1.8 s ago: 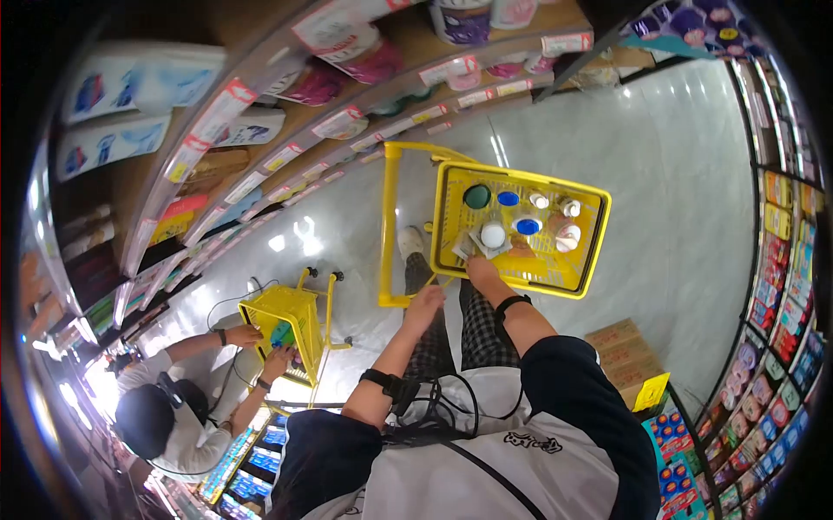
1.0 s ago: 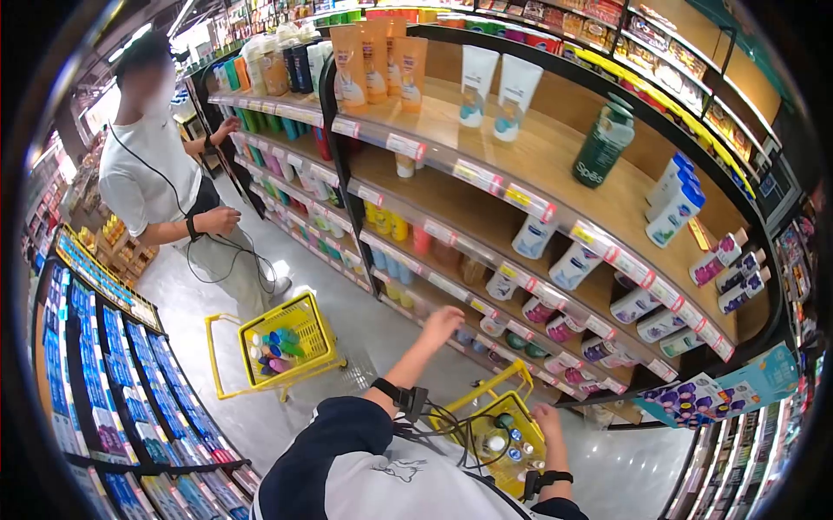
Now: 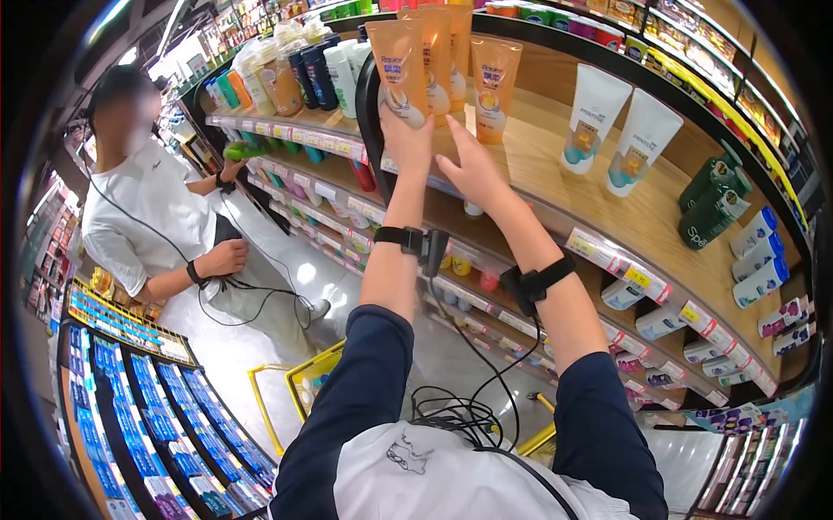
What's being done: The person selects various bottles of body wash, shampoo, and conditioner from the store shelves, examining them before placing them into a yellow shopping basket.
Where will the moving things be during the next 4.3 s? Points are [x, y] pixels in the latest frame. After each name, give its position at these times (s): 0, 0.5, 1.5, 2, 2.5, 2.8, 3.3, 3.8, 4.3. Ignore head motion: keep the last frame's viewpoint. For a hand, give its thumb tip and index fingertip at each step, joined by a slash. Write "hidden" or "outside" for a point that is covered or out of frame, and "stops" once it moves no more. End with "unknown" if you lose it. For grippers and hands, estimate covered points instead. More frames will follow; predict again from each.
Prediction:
orange squeeze tube: [401, 73] [597, 278] outside [561, 497] [558, 486] stops
left hand: [433, 118]/[385, 102] [583, 216]/[568, 175] outside/[567, 519] [538, 490]/[540, 483] [525, 490]/[524, 487] [550, 492]/[550, 490] [551, 486]/[552, 483] outside outside
right hand: [439, 158]/[452, 118] [587, 307]/[635, 235] outside [569, 500]/[563, 505] [566, 496]/[561, 496] [572, 490]/[565, 497] [592, 493]/[585, 494] [676, 515]/[675, 506] outside/[669, 518]

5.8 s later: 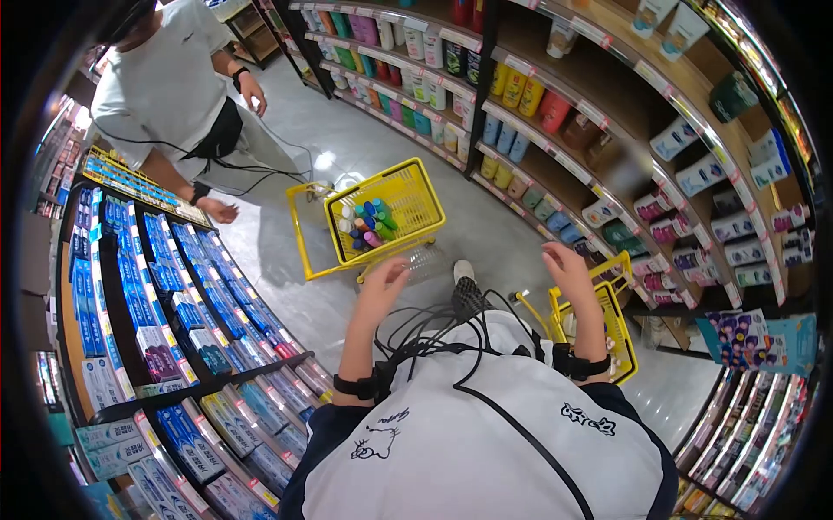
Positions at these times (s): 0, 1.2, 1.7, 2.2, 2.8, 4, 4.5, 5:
dark green shampoo bottle: [381, 208] [381, 208] [381, 208] [381, 208] [381, 208] [402, 161] [338, 26] outside
left hand: [407, 275]/[407, 264] [385, 22]/[385, 21] [345, 23]/[349, 23] [364, 49]/[369, 51] [366, 91]/[367, 96] [372, 116]/[385, 117] [326, 35]/[348, 22] outside
right hand: [546, 259]/[547, 249] [479, 64]/[478, 64] [436, 154]/[440, 159] [363, 174]/[368, 184] [365, 183]/[367, 187] [389, 158]/[402, 161] [332, 31]/[338, 18] outside

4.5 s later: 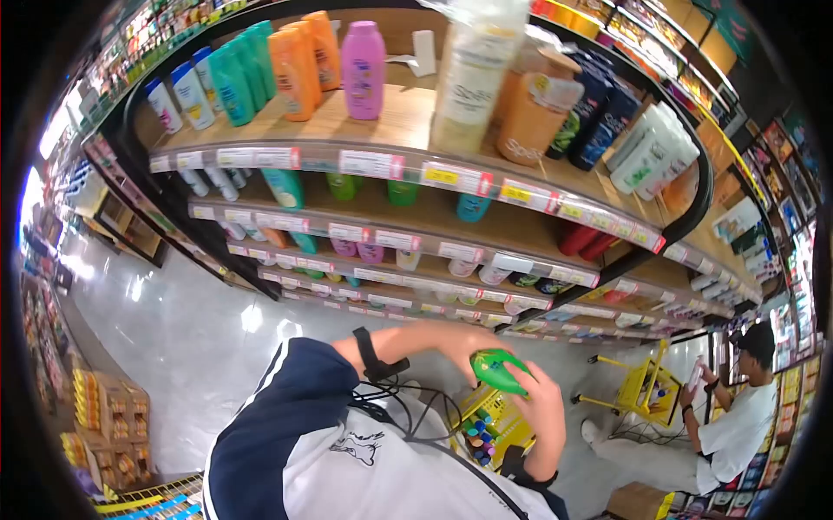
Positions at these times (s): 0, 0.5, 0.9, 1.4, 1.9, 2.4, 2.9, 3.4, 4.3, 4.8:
dark green shampoo bottle: [500, 370] [411, 237] [395, 216] [389, 194] [395, 199] stops
lime green shampoo bottle: [508, 435] [508, 435] [508, 435] [508, 435] [508, 435] [508, 435] [514, 435] [543, 407] [347, 229] [336, 193]
left hand: [471, 384]/[515, 355] [388, 246]/[389, 217] [384, 223]/[390, 198] [386, 207]/[377, 174] [370, 198]/[373, 184] [511, 342]/[516, 344] [501, 421]/[501, 421] [523, 396]/[539, 389] [337, 235]/[347, 210] [329, 206]/[325, 192]
right hand: [514, 393]/[512, 366] [403, 258]/[421, 225] [389, 226]/[397, 204] [391, 198]/[408, 188] [428, 228]/[442, 219] [529, 456]/[529, 457] [502, 437]/[506, 442] [532, 420]/[535, 416] [342, 239]/[351, 212] [326, 194]/[341, 179]

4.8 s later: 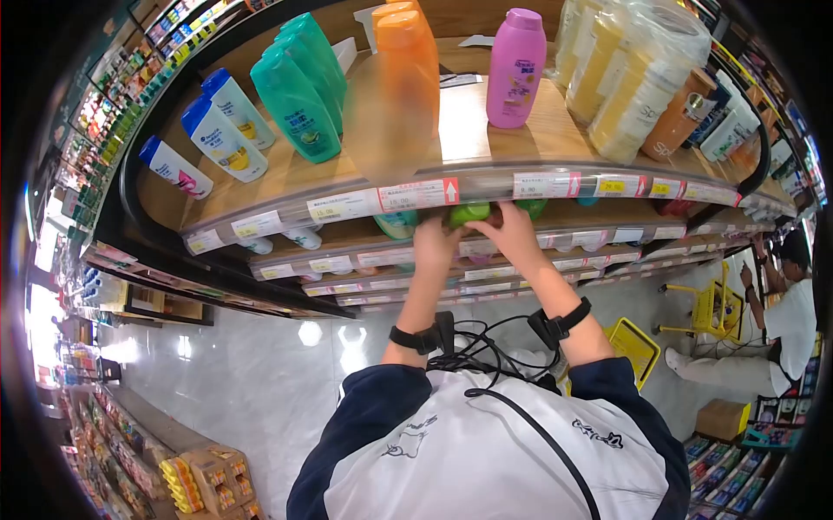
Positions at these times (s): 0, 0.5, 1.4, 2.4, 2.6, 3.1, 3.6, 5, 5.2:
turquoise shampoo bottle: [595, 371] [595, 371] [595, 371] [644, 345] [655, 332] [554, 280] [582, 248] [598, 200] [598, 200]
left hand: [463, 228]/[448, 213] [449, 216]/[441, 215] [611, 367]/[608, 365] [651, 320]/[651, 307] [664, 311]/[663, 304] [538, 315]/[533, 279] [562, 278]/[575, 246] [626, 239]/[634, 239] [656, 291]/[660, 293]
right hand: [473, 221]/[483, 198] [522, 229]/[524, 210] [595, 388]/[595, 389] [668, 355]/[672, 347] [689, 353]/[695, 335] [574, 283]/[577, 269] [581, 262]/[594, 239] [650, 326]/[648, 322] [631, 390]/[629, 389]

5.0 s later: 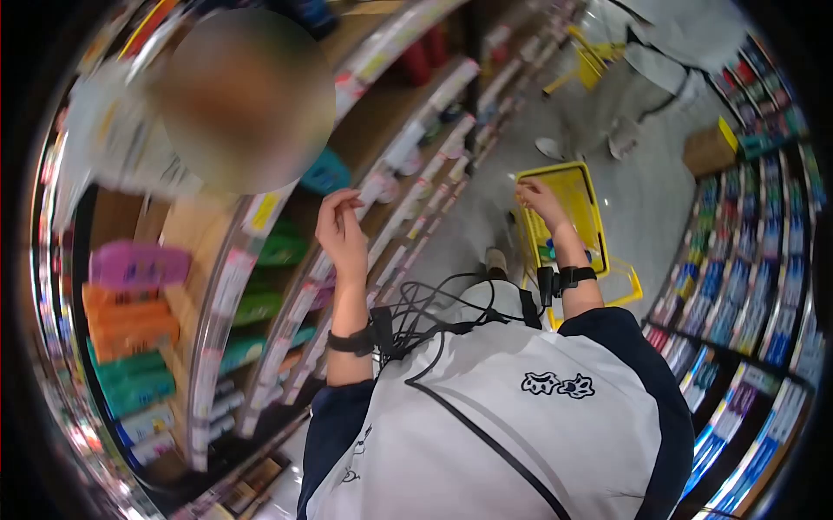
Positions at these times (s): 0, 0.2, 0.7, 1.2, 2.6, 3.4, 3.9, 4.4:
white shampoo bottle with blue cap: [551, 239] [551, 239] [551, 239] [545, 239] [357, 194] [230, 420] [221, 444] [154, 454]
left hand: [347, 203]/[354, 193] [466, 174]/[474, 170] [542, 226]/[542, 223] [507, 232]/[506, 230] [373, 267]/[312, 189] [240, 438]/[216, 417] [226, 458]/[214, 445] [182, 466]/[168, 467]
right hand: [517, 188]/[516, 183] [577, 237]/[576, 236] [553, 252]/[561, 246] [546, 243]/[546, 246] [420, 256]/[394, 185] [252, 420]/[234, 402] [250, 441]/[228, 427] [176, 457]/[158, 450]

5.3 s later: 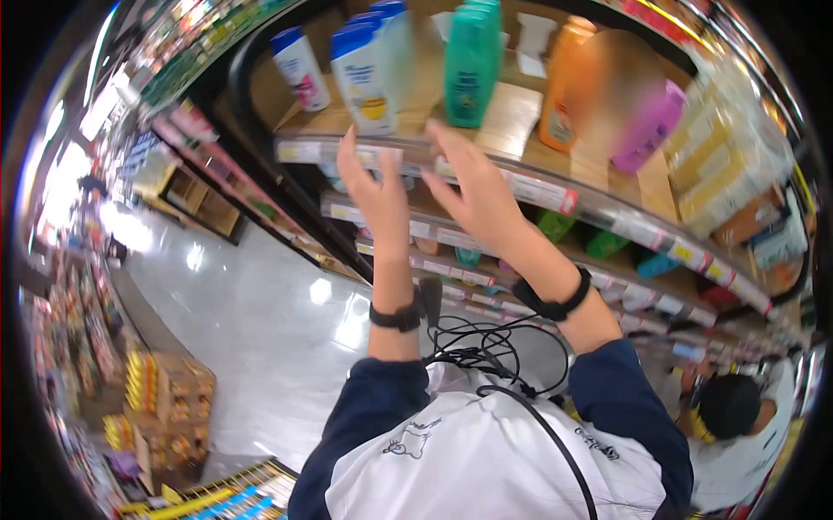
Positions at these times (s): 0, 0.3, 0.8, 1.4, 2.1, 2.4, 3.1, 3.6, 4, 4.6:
pink shampoo bottle: hidden hidden [645, 460] [612, 475] [640, 499] [676, 515] [520, 446] [687, 177] [652, 148] [644, 156]
left hand: [388, 150]/[355, 131] [635, 264]/[642, 258] [638, 446]/[636, 445] [597, 451]/[593, 448] [620, 464]/[621, 462] [661, 491]/[673, 475] [481, 455]/[490, 430] [652, 245]/[657, 190] [632, 226]/[633, 169] [581, 362]/[586, 364]
right hand: [427, 177]/[436, 130] [681, 333]/[679, 320] [594, 470]/[591, 467] [594, 459]/[595, 464] [617, 491]/[617, 490] outside [520, 455]/[542, 415] [676, 209]/[690, 183] [652, 172]/[659, 155] [569, 438]/[570, 438]

